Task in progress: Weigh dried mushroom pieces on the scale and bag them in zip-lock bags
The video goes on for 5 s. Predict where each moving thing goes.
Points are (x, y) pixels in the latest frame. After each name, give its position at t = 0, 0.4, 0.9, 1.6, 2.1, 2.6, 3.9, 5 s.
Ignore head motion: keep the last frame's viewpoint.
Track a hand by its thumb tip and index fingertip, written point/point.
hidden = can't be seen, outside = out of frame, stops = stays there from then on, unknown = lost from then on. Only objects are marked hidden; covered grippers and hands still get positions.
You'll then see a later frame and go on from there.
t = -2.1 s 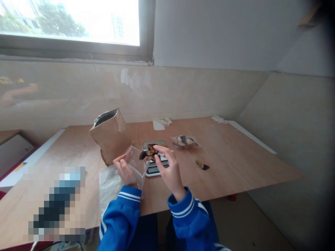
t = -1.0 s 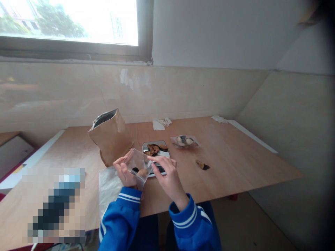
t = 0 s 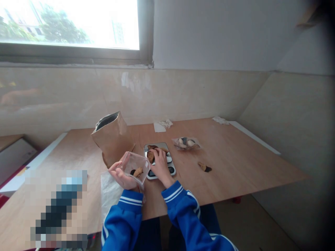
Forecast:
clear zip-lock bag with red seal: (136, 170) (137, 170) (137, 168) (136, 169) (136, 168) (138, 169) (139, 168) (158, 174)
broad brown dried mushroom pieces: (152, 155) (157, 154) (149, 150) (138, 161) (138, 161) (140, 163) (138, 164) hidden
slender dark dried mushroom piece: (164, 151) (164, 151) (164, 151) (164, 151) (154, 152) (149, 153) hidden hidden
left hand: (118, 168)/(121, 164) (119, 168)/(122, 164) (120, 165)/(123, 162) (122, 164)/(123, 162) (120, 165)/(121, 164) (121, 166)/(122, 164) (119, 165)/(121, 165) (149, 173)/(148, 170)
right hand: (149, 159)/(150, 151) (157, 156)/(154, 150) (149, 154)/(149, 144) (143, 155)/(139, 149) (156, 153)/(154, 149) (152, 155)/(146, 148) (158, 161)/(157, 157) (168, 164)/(161, 163)

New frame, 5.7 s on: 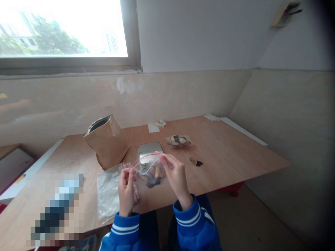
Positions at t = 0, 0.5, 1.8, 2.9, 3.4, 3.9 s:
left hand: (134, 171)/(135, 173) (127, 167)/(128, 166) (132, 170)/(133, 168) (135, 171)/(134, 169) (134, 172)/(133, 170) (137, 173)/(136, 170)
right hand: (160, 158)/(154, 156) (157, 161)/(154, 159) (167, 160)/(161, 160) (162, 161)/(160, 161) (164, 162)/(164, 163) (160, 165)/(159, 162)

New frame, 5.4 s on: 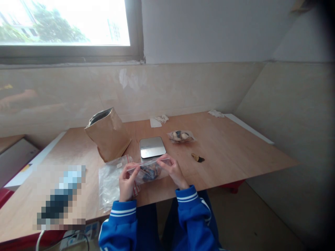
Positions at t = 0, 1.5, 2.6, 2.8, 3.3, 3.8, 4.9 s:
left hand: (139, 168)/(138, 168) (138, 169)/(138, 169) (141, 170)/(141, 170) stops
right hand: (158, 161)/(158, 162) (154, 165)/(154, 166) (151, 166)/(152, 166) (151, 166)/(151, 166) (150, 171)/(149, 168) (147, 170)/(147, 170) (145, 169)/(145, 168)

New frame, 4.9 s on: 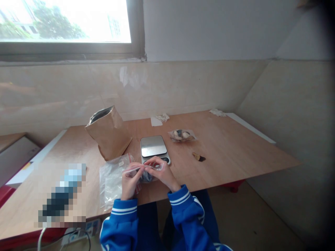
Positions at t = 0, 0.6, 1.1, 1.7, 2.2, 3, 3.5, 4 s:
clear zip-lock bag with red seal: (147, 174) (146, 174) (147, 174) (148, 172) (160, 165) (186, 143) stops
tan mushroom slice with dark cap: (199, 157) (199, 157) (199, 157) (199, 157) (199, 157) hidden hidden (168, 149)
left hand: (143, 168)/(144, 168) (143, 168)/(143, 168) (143, 169)/(144, 167) (139, 167)/(141, 168) (129, 164)/(142, 165) (134, 164)/(141, 166) (126, 166)/(132, 165) (121, 166)/(125, 167)
right hand: (146, 168)/(145, 166) (145, 167)/(146, 169) (147, 165)/(148, 170) (156, 158)/(150, 164) (181, 146)/(169, 155) (190, 148)/(187, 142) (194, 155)/(196, 150) (168, 149)/(166, 148)

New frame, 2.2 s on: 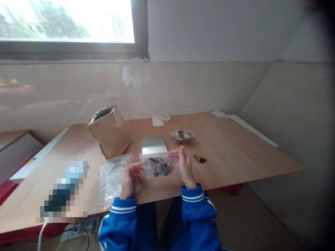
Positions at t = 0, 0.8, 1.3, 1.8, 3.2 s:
clear zip-lock bag with red seal: (160, 165) (187, 144) stops
tan mushroom slice with dark cap: (199, 158) hidden hidden (169, 149) (154, 152)
left hand: (129, 163)/(143, 164) (134, 163)/(141, 165) (126, 165)/(132, 164) (121, 165)/(125, 166) unknown
right hand: (182, 147)/(169, 155) (191, 149)/(188, 143) (195, 156)/(196, 151) (169, 150)/(166, 149) (180, 154)/(177, 144)

